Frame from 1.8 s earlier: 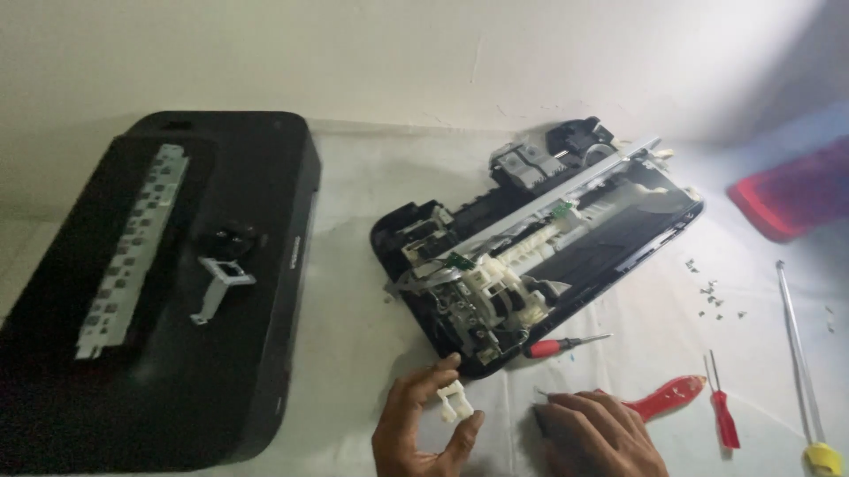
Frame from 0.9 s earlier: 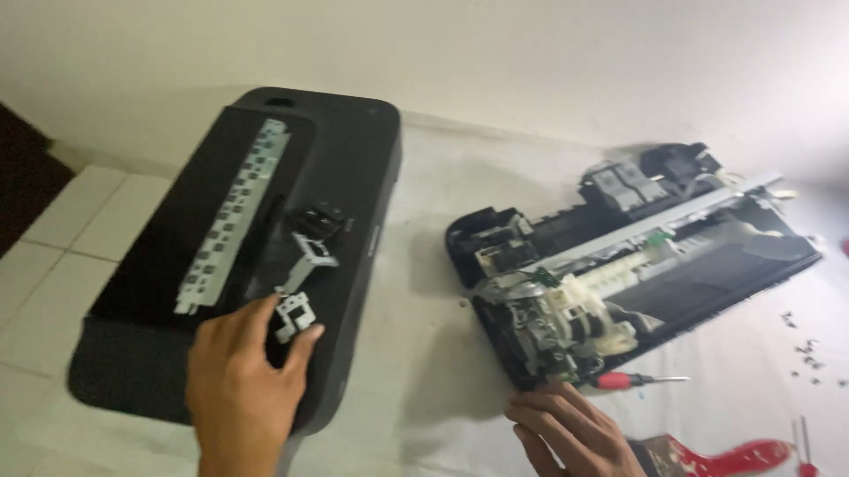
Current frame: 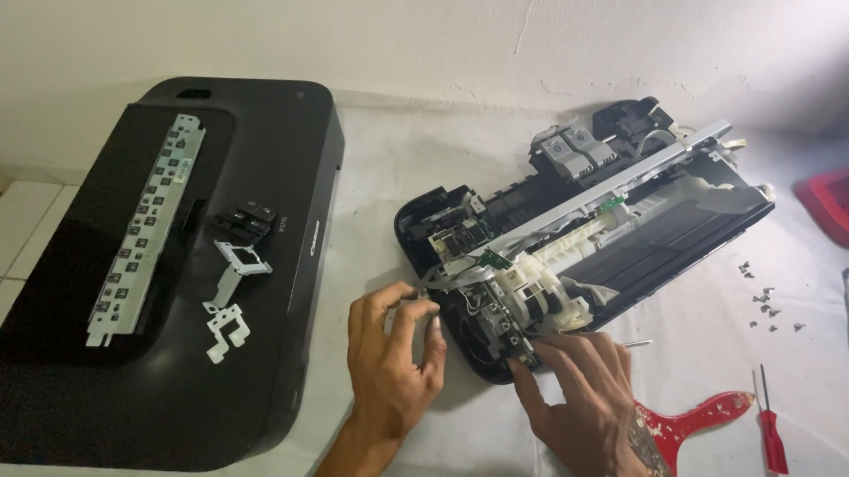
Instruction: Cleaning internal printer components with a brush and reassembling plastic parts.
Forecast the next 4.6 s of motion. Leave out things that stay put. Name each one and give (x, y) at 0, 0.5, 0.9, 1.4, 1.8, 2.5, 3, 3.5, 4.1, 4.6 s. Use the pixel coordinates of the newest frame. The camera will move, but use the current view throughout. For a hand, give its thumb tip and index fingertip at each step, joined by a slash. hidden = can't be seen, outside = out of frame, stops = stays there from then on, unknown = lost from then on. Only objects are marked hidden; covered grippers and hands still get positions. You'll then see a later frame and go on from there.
left hand: (433, 319)/(432, 307) (458, 324)/(454, 308) (458, 312)/(461, 305) (455, 317)/(439, 304) (449, 314)/(447, 291) (473, 308)/(464, 294) (467, 315)/(448, 298) (468, 292)/(462, 280) (446, 288)/(463, 280) (462, 294)/(465, 284)

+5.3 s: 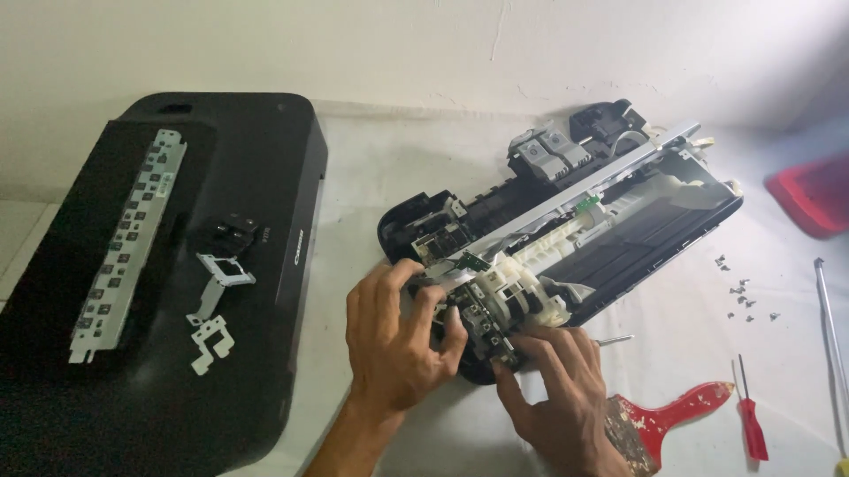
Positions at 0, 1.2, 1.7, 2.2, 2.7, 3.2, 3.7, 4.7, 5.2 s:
white ribbon cable: (451, 280) (434, 266) (436, 273) (455, 275) (459, 275) (463, 275) (466, 275) (466, 275) hidden
small green circuit board with wires: (471, 262) (471, 262) (471, 262) (471, 262) (471, 262) (461, 245) (446, 232) (457, 232) (468, 252)
left hand: (452, 310)/(437, 291) (429, 272)/(435, 249) (429, 288)/(432, 259) (473, 311)/(453, 267) (468, 284)/(476, 262) (480, 259)/(474, 238) (466, 239)/(472, 223) (448, 283)/(462, 260) (461, 274)/(473, 267)

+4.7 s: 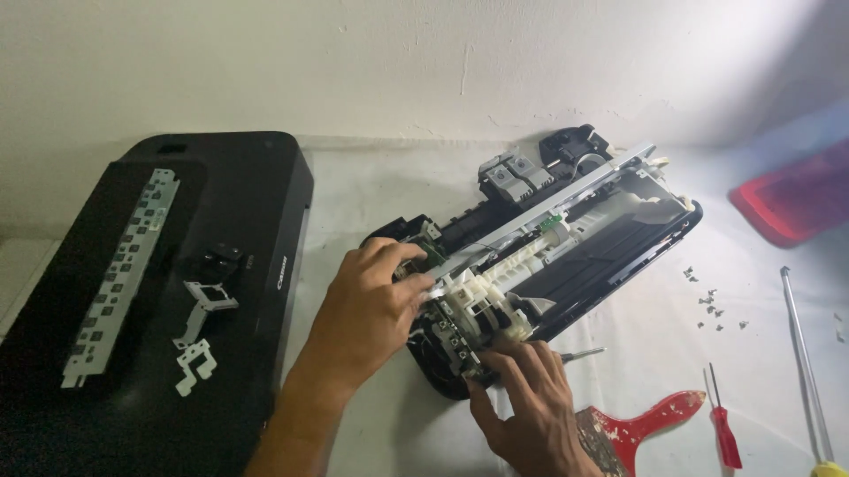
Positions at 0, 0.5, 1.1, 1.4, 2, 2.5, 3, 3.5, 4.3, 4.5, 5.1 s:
small green circuit board with wires: (427, 252) (436, 269) (437, 270) (432, 272) (430, 267) (434, 263) (438, 259) (443, 254) (434, 271) (430, 268) (396, 251)
left hand: (418, 299)/(430, 277) (429, 290)/(439, 283) (430, 292)/(444, 275) (427, 296)/(442, 287) (450, 296)/(442, 282) (446, 290)/(447, 283) (443, 285)/(444, 275) (449, 267)/(447, 268) (435, 288)/(428, 249) (436, 283)/(427, 260) (416, 256)/(428, 231)

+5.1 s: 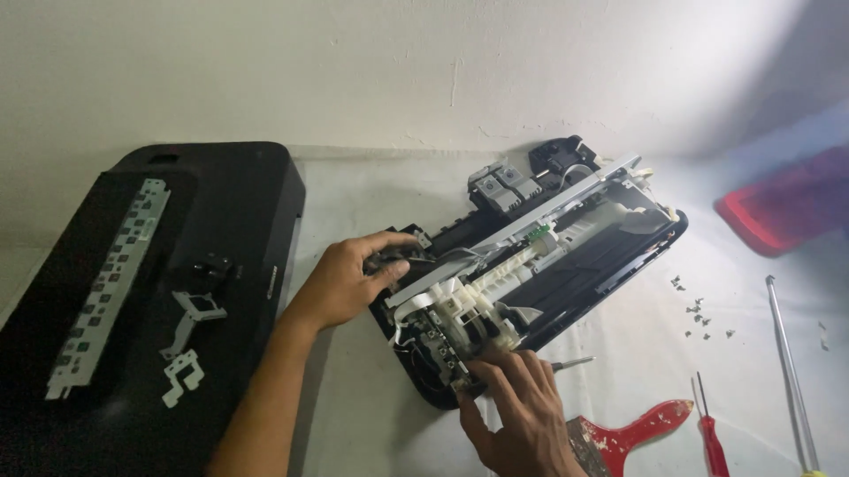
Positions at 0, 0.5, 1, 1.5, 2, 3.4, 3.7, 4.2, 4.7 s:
white ribbon cable: (442, 290) (442, 290) hidden hidden hidden (442, 270) (431, 264) (415, 280) (409, 289)
small green circuit board with wires: (386, 260) (412, 257) stops
left hand: (405, 265)/(417, 240) (408, 309)/(390, 285) (420, 316)/(415, 293) (407, 305)/(424, 278) (417, 302)/(433, 281) (403, 263)/(427, 243) (415, 261)/(423, 245) (386, 285)/(404, 252) (382, 299)/(379, 271)

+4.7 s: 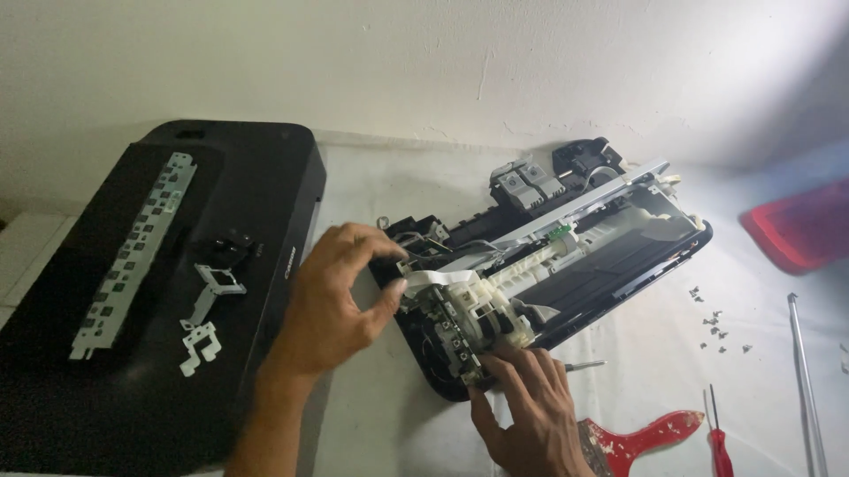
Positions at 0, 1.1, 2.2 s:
white ribbon cable: (435, 277) (430, 274) (417, 273)
left hand: (402, 286)/(401, 258) (408, 293)/(407, 275) (402, 295)/(389, 268)

